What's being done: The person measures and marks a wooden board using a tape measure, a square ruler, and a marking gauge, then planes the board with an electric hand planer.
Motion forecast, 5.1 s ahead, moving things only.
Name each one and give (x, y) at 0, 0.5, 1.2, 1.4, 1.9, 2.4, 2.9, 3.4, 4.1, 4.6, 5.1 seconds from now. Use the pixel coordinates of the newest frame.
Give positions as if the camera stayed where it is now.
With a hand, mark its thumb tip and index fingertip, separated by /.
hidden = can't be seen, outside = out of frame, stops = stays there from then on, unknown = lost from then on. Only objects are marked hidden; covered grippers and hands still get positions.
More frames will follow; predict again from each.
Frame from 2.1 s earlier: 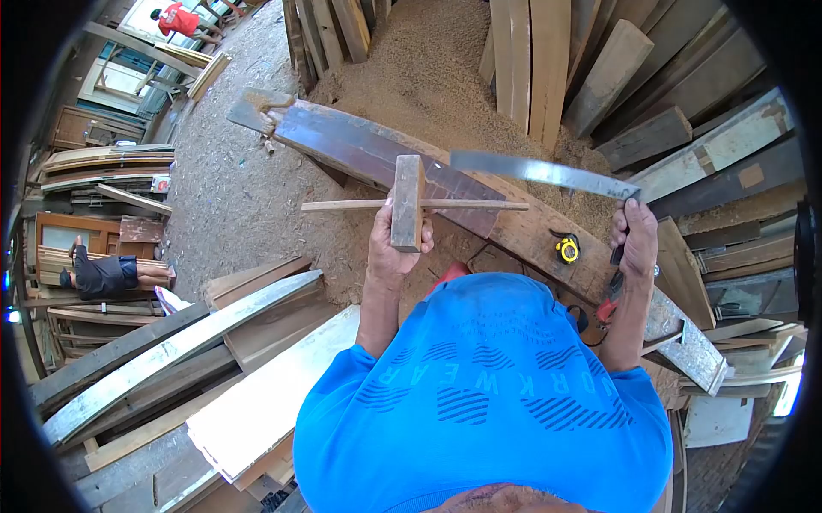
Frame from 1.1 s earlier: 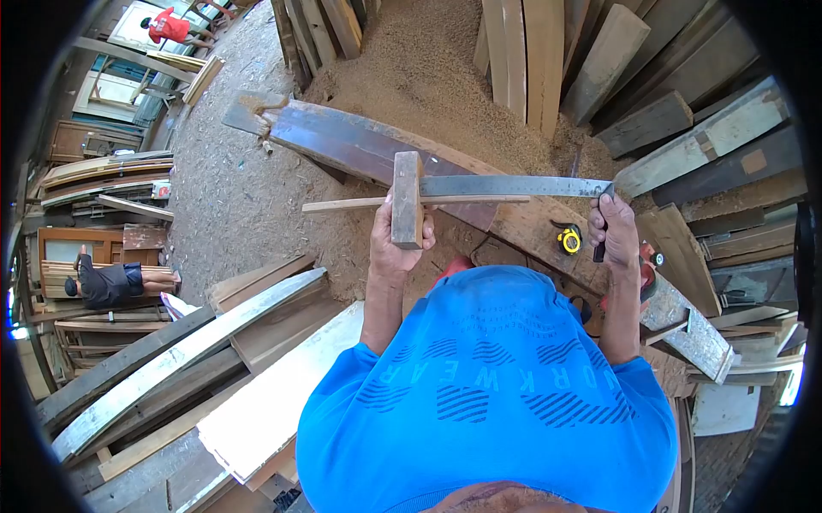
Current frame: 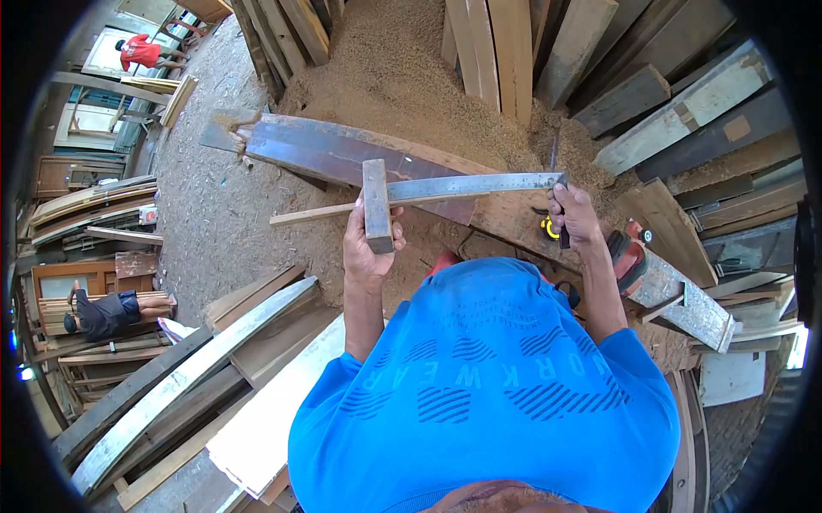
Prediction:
wooden marking gauge: (376, 205) (376, 206) (374, 202) (375, 200) (378, 206) (397, 198) (457, 190) (444, 219) (445, 223) (500, 191) (520, 190)
metal square ruler with black handle: (485, 183) (504, 166) (529, 142) (523, 174) (515, 181) (506, 204) stops
left hand: (352, 204)/(382, 192) (351, 205)/(380, 196) (351, 200)/(381, 190) (348, 199)/(382, 189) (352, 207)/(383, 190) (373, 199)/(404, 184) (424, 216)/(439, 222) (441, 184)/(445, 160) (404, 170)/(406, 146) (481, 218)/(426, 205) (455, 215)/(410, 204)

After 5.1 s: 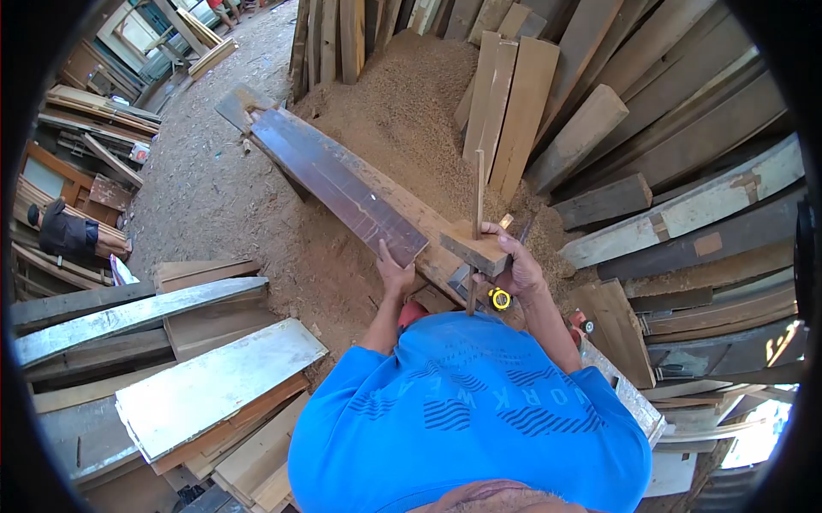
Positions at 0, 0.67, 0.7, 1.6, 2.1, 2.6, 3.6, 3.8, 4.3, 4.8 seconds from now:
wooden marking gauge: (475, 250) (407, 197) (398, 196) (336, 171) (363, 204) (333, 175) (321, 157) (330, 169) (308, 158) (311, 159)
wooden board with one dark brown face: (337, 180) (303, 187) (300, 186) (291, 175) (295, 179) (292, 182) (301, 183) (301, 181) (295, 188) (293, 190)
left hand: (413, 261)/(377, 238) (298, 258)/(325, 234) (290, 257)/(318, 230) (290, 237)/(311, 213) (305, 243)/(325, 221) (304, 245)/(320, 225) (315, 246)/(340, 230) (315, 251)/(340, 234) (310, 260)/(337, 246) (307, 260)/(332, 248)
right hand: (502, 239)/(480, 229) (412, 210)/(398, 185) (404, 209)/(389, 185) (330, 184)/(328, 175) (338, 235)/(360, 212) (309, 198)/(324, 178) (298, 177)/(310, 160) (305, 193)/(318, 175) (286, 177)/(296, 161) (302, 173)/(306, 162)

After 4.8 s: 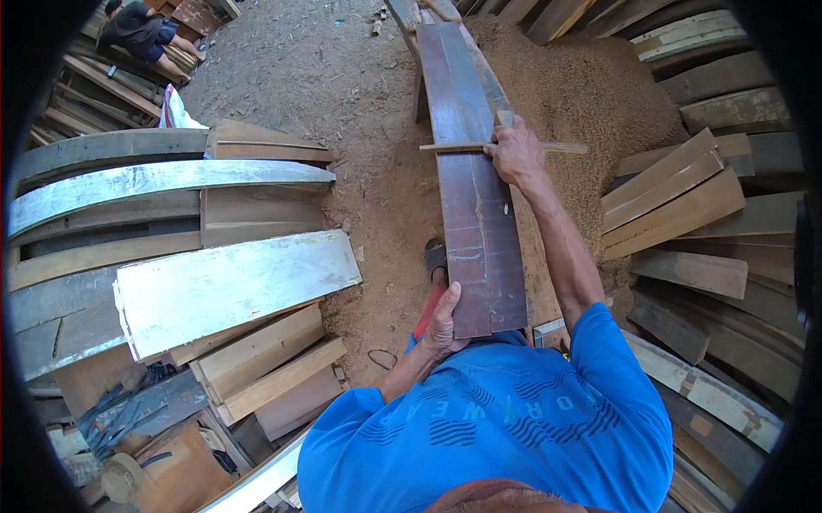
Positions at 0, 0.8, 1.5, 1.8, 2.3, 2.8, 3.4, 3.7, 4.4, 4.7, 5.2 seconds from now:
wooden marking gauge: (507, 144) (496, 121) (482, 88) (485, 97) (483, 81) (519, 96) (510, 77) (509, 69) (507, 55) (502, 29) (502, 31)
wooden board with one dark brown face: (470, 172) (464, 163) (456, 154) (458, 150) (462, 149) (484, 144) (486, 126) (483, 121) (484, 107) (482, 101) (481, 99)
left hand: (454, 283)/(481, 275) (453, 281)/(467, 268) (441, 238)/(430, 218) (451, 177)/(428, 160) (458, 157)/(431, 138) (483, 152)/(457, 133) (477, 120)/(455, 101) (475, 111)/(455, 96) (474, 104)/(454, 89) stops
right hand: (488, 154)/(497, 140) (464, 122)/(484, 113) (449, 87)/(468, 79) (450, 93)/(474, 86) (450, 80)/(471, 70) (489, 90)/(507, 84) (482, 74)/(494, 69) (481, 65)/(493, 62) (479, 50)/(491, 46) (475, 25)/(486, 20) (476, 27)/(487, 22)

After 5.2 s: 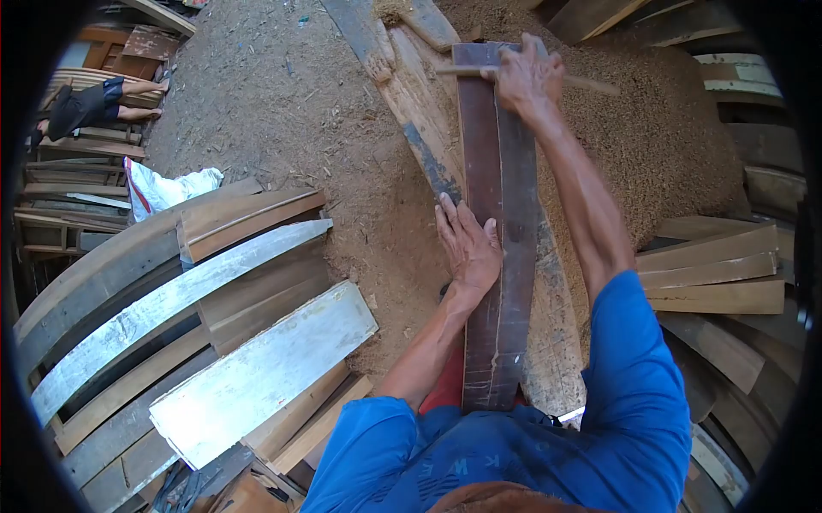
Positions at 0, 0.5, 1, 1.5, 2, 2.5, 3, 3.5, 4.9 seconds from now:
wooden marking gauge: (534, 74) (536, 73) (529, 50) (610, 183) (606, 393) (578, 449) (597, 452) (582, 466) (536, 484)
wooden board with one dark brown face: (501, 218) (501, 220) (503, 232) (504, 243) (497, 275) (489, 304) (466, 380) outside (478, 467)
right hand: (489, 69)/(505, 52) (489, 72)/(507, 62) (486, 47)/(505, 35) (626, 157)/(617, 174) (651, 390)/(634, 383) (629, 445)/(597, 440) (645, 453)/(618, 446) (634, 469)/(602, 457) (504, 489)/(527, 476)

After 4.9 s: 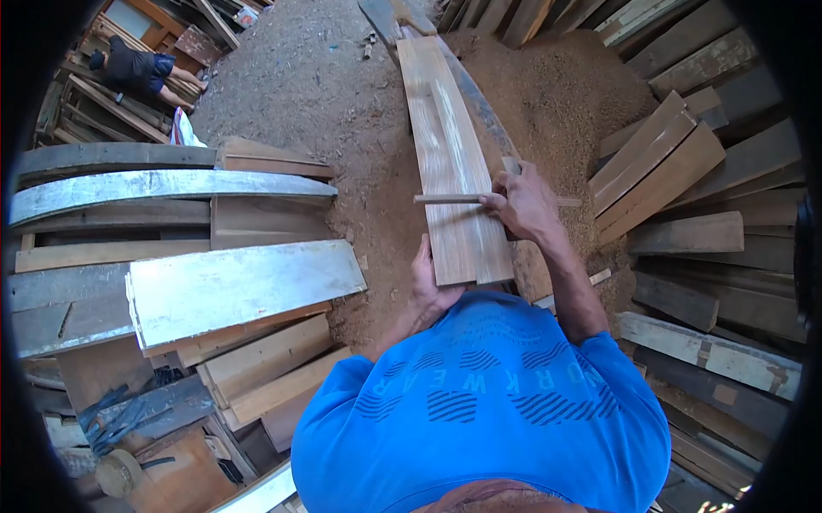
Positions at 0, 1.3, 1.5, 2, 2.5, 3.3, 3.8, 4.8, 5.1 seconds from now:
wooden marking gauge: (516, 196) (549, 241) (534, 209) (519, 161) (566, 216) (559, 215) (542, 193) (526, 158) (534, 180)
wooden board with one dark brown face: (452, 156) (464, 156) (461, 152) (468, 154) (485, 161) (488, 175) (481, 165) (467, 146) (468, 152)
left hand: (426, 233)/(460, 221) (454, 226)/(493, 214) (456, 229)/(489, 215) (455, 215)/(493, 203) (464, 204)/(503, 197) (457, 217)/(488, 206) (461, 218)/(490, 205) (472, 223)/(497, 212) (472, 225)/(495, 213)
right hand: (486, 200)/(505, 193) (501, 253)/(522, 234) (487, 219)/(508, 201) (470, 172)/(494, 155) (519, 231)/(541, 211) (540, 225)/(561, 187) (519, 205)/(545, 164) (482, 173)/(506, 158) (487, 194)/(515, 184)

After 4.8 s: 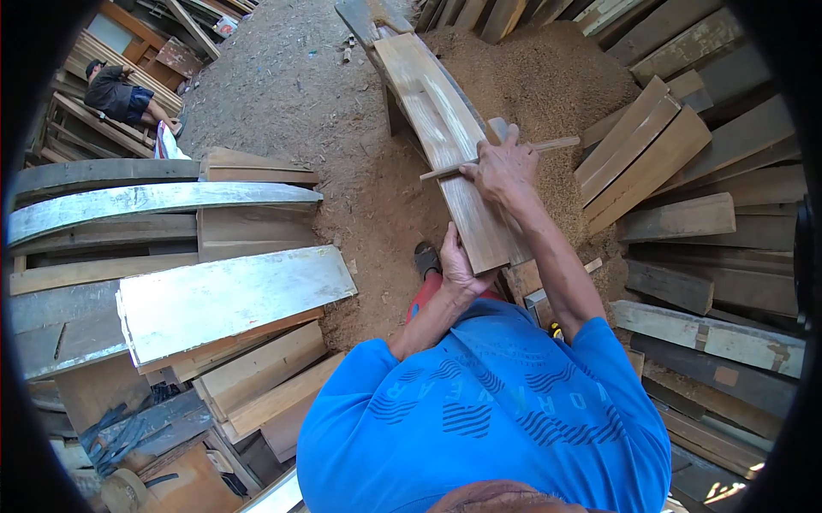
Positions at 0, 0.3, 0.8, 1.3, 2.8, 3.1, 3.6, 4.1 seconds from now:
wooden marking gauge: (509, 150) (518, 172) (525, 194) (513, 191) (525, 179) (531, 176) (531, 179) (541, 203)
wooden board with one dark brown face: (448, 141) (449, 147) (450, 148) (450, 152) (467, 144) (473, 141) (483, 161) hidden
left hand: (458, 219)/(482, 207) (457, 221)/(480, 208) (456, 222)/(479, 208) (454, 236)/(480, 232) (505, 263)/(479, 229) (514, 258)/(485, 222) (518, 257)/(486, 227) unknown
right hand: (465, 168)/(488, 152) (471, 188)/(499, 177) (481, 206)/(505, 191) (484, 192)/(492, 173) (518, 191)/(531, 165) (519, 184)/(536, 164) (511, 193)/(518, 179) (515, 212)/(532, 201)

